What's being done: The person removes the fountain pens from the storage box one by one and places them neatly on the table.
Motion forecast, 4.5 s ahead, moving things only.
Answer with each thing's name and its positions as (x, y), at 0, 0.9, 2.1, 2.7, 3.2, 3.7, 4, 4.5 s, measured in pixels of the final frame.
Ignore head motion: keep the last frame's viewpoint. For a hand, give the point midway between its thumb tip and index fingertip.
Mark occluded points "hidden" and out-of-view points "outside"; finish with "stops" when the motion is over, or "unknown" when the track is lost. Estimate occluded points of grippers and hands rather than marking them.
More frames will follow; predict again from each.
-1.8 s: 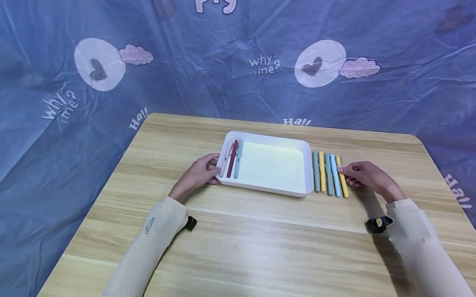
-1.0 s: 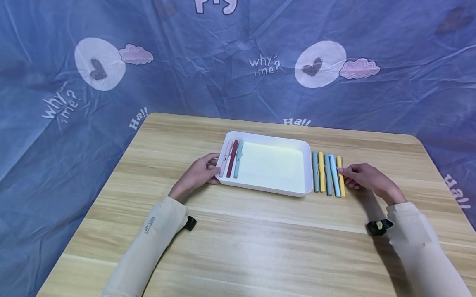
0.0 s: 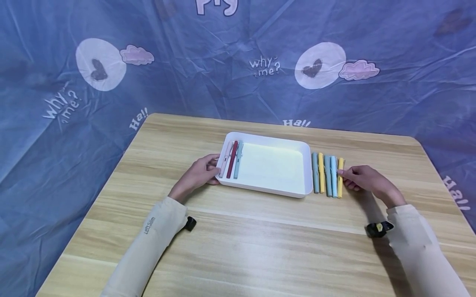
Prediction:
right hand: (349, 178) (358, 168) (334, 144) (296, 138) (271, 137) (257, 143) (251, 150) (247, 156)

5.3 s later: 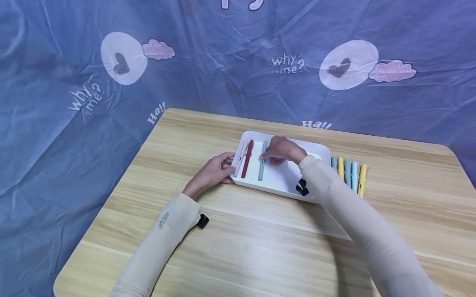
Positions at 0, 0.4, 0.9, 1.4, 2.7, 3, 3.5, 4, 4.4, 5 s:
teal fountain pen: (263, 161) (263, 161) (263, 161) (263, 159) (284, 150) (298, 149) (316, 151) (333, 156) (353, 162) (369, 169)
right hand: (269, 159) (267, 159) (266, 161) (266, 158) (288, 147) (302, 145) (322, 147) (340, 152) (361, 158) (378, 165)

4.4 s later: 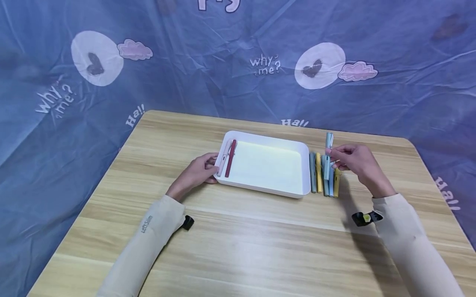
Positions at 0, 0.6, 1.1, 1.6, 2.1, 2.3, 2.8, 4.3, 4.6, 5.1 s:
teal fountain pen: (328, 156) (343, 161) (347, 168) (348, 173) (347, 179) stops
right hand: (334, 152) (350, 158) (353, 165) (356, 171) (352, 178) stops

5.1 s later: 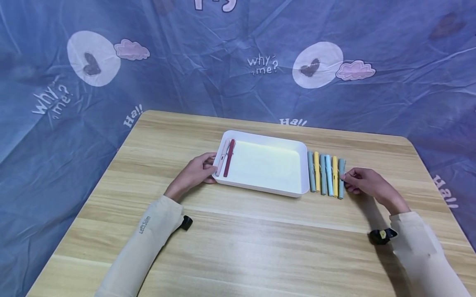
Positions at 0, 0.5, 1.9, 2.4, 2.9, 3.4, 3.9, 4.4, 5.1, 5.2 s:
right hand: (350, 180) (352, 179) (337, 158) (336, 160) (334, 158) (335, 157) (319, 146) (295, 140) (264, 137) (260, 138)

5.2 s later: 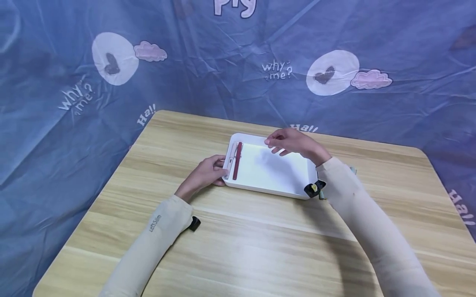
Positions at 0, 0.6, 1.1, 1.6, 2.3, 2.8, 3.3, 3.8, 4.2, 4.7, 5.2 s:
red fountain pen: (237, 161) (237, 161) (237, 161) (236, 161) (244, 159) (246, 156) (250, 153) (257, 148) (267, 144) (291, 145) (314, 152)
right hand: (271, 142) (252, 151) (245, 154) (244, 156) (246, 156) (248, 154) (251, 151) (260, 146) (270, 141) (296, 140) (319, 147)

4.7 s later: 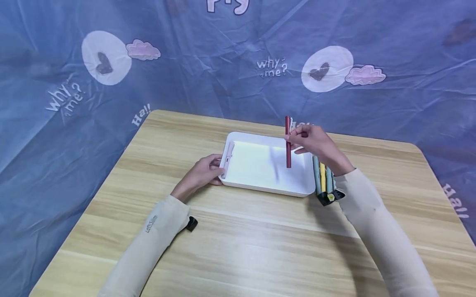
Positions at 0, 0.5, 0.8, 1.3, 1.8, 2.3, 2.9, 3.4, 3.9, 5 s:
red fountain pen: (288, 143) (310, 149) (322, 153) (341, 162) (353, 172) (358, 181) (357, 184) stops
right hand: (293, 138) (315, 144) (327, 149) (347, 159) (359, 169) (364, 179) stops

